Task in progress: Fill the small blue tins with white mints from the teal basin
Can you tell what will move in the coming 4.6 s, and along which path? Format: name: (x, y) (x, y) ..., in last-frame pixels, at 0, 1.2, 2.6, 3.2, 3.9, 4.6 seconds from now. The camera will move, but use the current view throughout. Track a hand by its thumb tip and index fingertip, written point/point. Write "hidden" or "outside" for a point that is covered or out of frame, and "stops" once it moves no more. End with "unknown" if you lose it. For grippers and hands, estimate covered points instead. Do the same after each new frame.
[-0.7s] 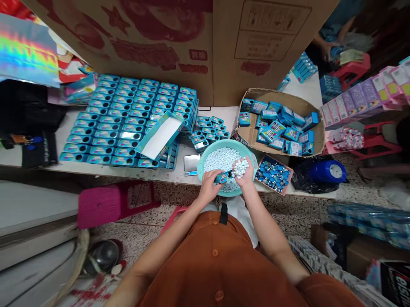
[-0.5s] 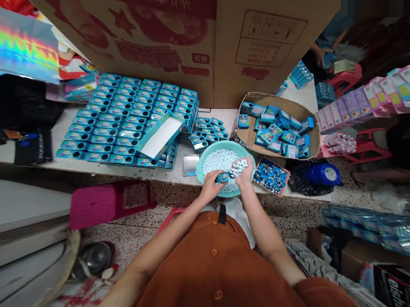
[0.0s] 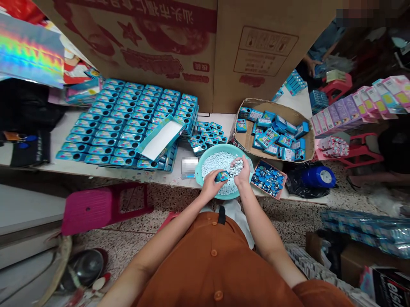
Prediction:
small blue tin: (223, 177) (226, 170) (214, 173) (200, 175) (211, 176) (219, 175)
handful of white mints: hidden hidden hidden (220, 175) (231, 166) (233, 167)
left hand: (227, 180)/(225, 171) (230, 175)/(227, 166) (216, 178)/(215, 169) (204, 179)/(199, 172) (213, 181)/(211, 172) (222, 180)/(221, 170)
right hand: (244, 155)/(239, 161) (247, 152)/(240, 161) (232, 167)/(232, 169) (216, 175)/(218, 172) (236, 157)/(234, 161) (245, 156)/(235, 166)

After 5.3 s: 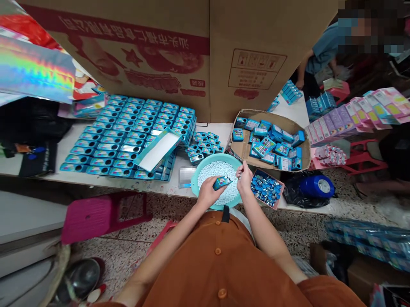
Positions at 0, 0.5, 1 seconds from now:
small blue tin: (222, 182) (214, 185) (210, 180)
left hand: (225, 186)/(222, 177) (220, 186)/(218, 184) (213, 182)/(211, 178)
right hand: (245, 162)/(241, 170) (241, 173)/(239, 181) (236, 176)/(234, 184)

